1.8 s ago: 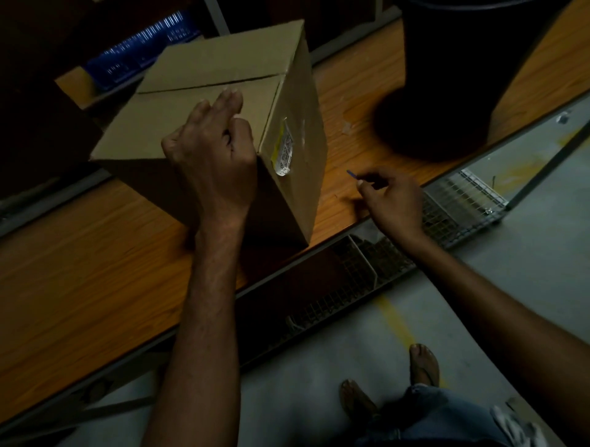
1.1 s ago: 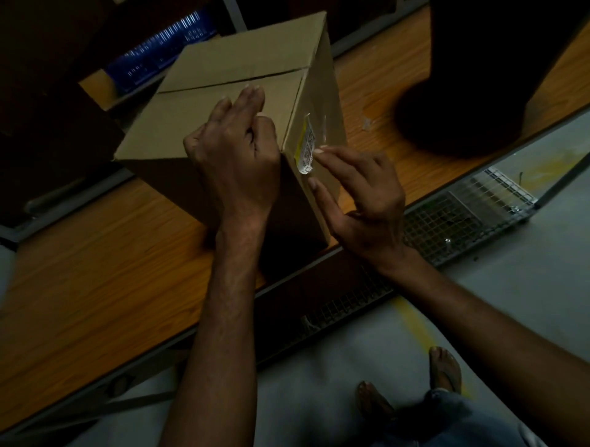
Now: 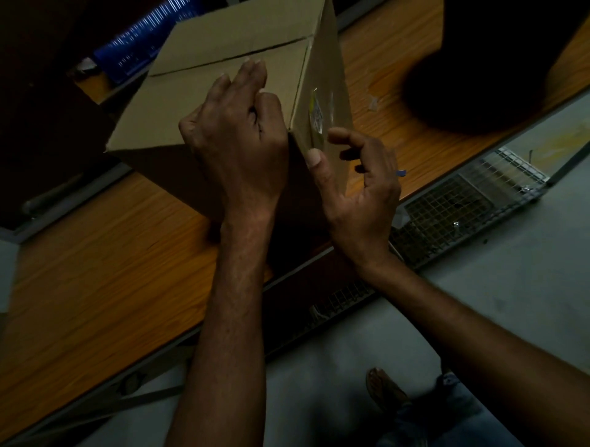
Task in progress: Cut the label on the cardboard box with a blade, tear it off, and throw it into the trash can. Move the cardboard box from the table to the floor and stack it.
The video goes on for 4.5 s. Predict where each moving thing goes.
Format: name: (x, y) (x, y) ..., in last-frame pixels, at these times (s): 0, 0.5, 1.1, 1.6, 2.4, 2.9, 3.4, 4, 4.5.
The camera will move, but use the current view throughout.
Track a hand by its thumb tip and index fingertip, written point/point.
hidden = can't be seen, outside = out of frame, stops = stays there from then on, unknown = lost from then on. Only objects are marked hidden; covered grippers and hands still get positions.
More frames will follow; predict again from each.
brown cardboard box: (249, 111) (249, 111) (249, 111) (249, 111) (249, 111) (249, 111) (249, 111) (249, 111) (277, 91)
white label with yellow edge: (316, 115) (369, 112) outside hidden hidden hidden hidden hidden hidden
left hand: (263, 89)/(256, 60) (262, 88)/(257, 61) (271, 82)/(260, 55) (277, 74)/(262, 49) (258, 87)/(258, 58) (260, 89)/(262, 62) (259, 92)/(264, 62) (256, 91)/(261, 65) (245, 96)/(241, 69)
right hand: (319, 153)/(331, 136) (382, 125)/(381, 129) outside outside (316, 131)/(317, 87) (321, 154)/(326, 120) (304, 166)/(312, 121) (312, 160)/(320, 121) outside

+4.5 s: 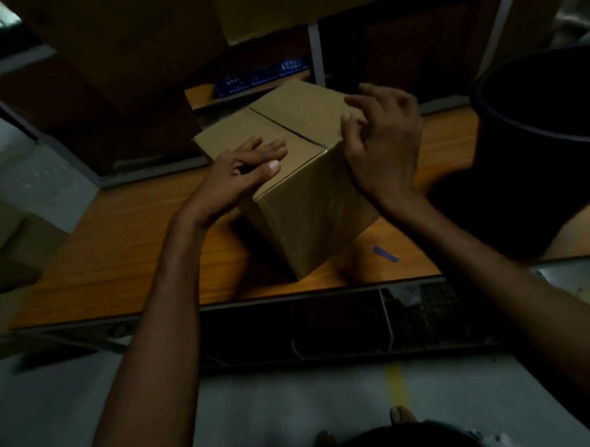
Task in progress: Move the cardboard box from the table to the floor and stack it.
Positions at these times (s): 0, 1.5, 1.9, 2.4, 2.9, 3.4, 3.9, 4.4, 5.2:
brown cardboard box: (300, 170) (124, 200) outside outside outside outside outside outside outside
left hand: (275, 167)/(282, 148) (38, 181)/(15, 154) outside outside outside outside outside outside outside
right hand: (345, 120)/(349, 107) (134, 149)/(161, 101) outside outside outside outside outside outside outside

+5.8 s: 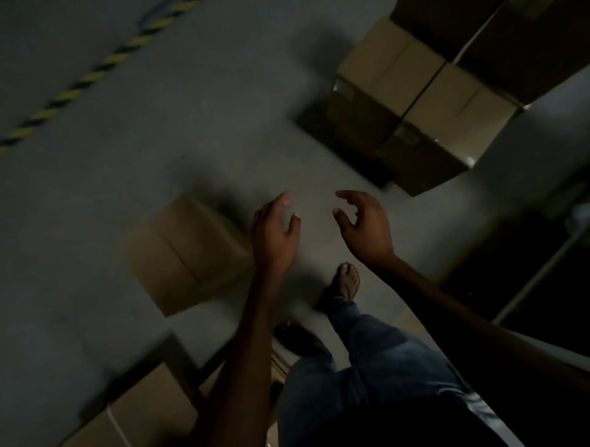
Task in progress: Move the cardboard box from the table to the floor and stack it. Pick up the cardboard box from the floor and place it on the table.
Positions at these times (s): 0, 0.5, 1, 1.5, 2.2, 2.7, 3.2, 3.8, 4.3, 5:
left hand: (299, 212)/(291, 192) (469, 73)/(475, 45) outside outside outside outside outside outside outside outside
right hand: (341, 205)/(342, 190) (511, 80)/(520, 62) outside outside outside outside outside outside outside outside

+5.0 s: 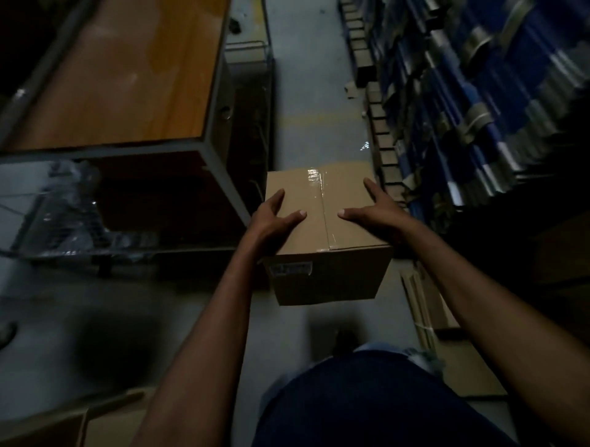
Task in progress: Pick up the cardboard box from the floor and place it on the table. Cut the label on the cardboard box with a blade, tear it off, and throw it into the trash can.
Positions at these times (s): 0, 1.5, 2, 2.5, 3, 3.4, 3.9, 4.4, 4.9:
taped brown cardboard box: (327, 230) outside outside outside outside outside outside outside outside
left hand: (308, 207)/(282, 184) outside outside outside outside outside outside outside outside
right hand: (341, 208)/(369, 174) outside outside outside outside outside outside outside outside

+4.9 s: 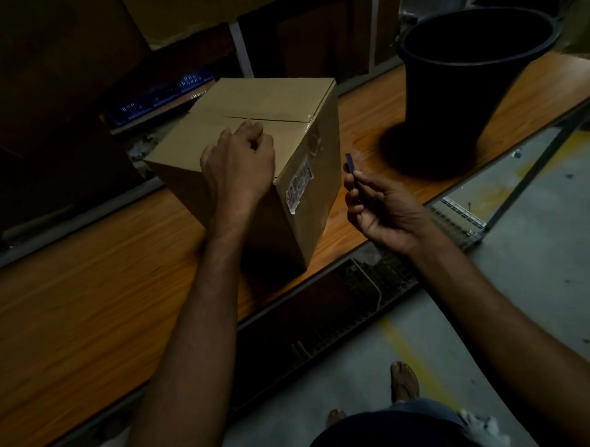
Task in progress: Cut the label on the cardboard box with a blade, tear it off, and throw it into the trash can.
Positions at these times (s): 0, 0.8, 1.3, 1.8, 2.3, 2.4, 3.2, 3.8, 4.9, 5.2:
small blue blade: (351, 166) (306, 225) (296, 220) (296, 219) (295, 216) (295, 214) (324, 232) (300, 223) (296, 206) (299, 202)
taped brown cardboard box: (258, 166) (266, 156) stops
left hand: (260, 129)/(255, 118) (275, 139)/(283, 119) stops
right hand: (354, 175)/(348, 172) (313, 238)/(315, 225) (301, 236)/(304, 221) (299, 232)/(304, 221) (298, 229)/(302, 218) (300, 227)/(303, 217) (326, 240)/(322, 237) (305, 237)/(309, 226) (301, 223)/(304, 212) (305, 215)/(308, 206)

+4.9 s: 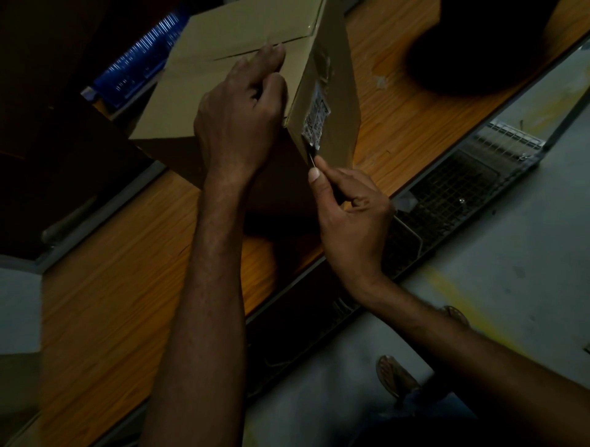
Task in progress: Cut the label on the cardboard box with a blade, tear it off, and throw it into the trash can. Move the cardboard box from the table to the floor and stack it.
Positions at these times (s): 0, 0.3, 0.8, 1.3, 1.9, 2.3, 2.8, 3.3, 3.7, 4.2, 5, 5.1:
small blue blade: (312, 157) (315, 151) (316, 162) (311, 157) (312, 144) (389, 144) (391, 148) (400, 144) (410, 139) stops
white barcode label: (315, 116) (315, 116) (315, 116) (315, 116) (315, 116) (315, 116) (315, 116) (315, 116) (321, 103) (376, 83) outside outside
left hand: (272, 68)/(277, 38) (270, 68)/(277, 38) (269, 68)/(277, 40) (271, 68)/(278, 40) (270, 68)/(276, 41) (271, 66)/(275, 39) (274, 63)/(279, 36) (276, 63)/(280, 36) (275, 64)/(280, 38) (276, 61)/(280, 36) (294, 32)/(294, 7) (295, 32)/(292, 8)
right hand: (321, 178)/(323, 163) (325, 167)/(326, 155) (321, 177)/(325, 163) (319, 172)/(321, 160) (323, 164)/(323, 153) (394, 151)/(395, 142) (400, 143)/(398, 136) (326, 142)/(336, 118) (325, 135)/(324, 120) (398, 86)/(393, 85) outside outside

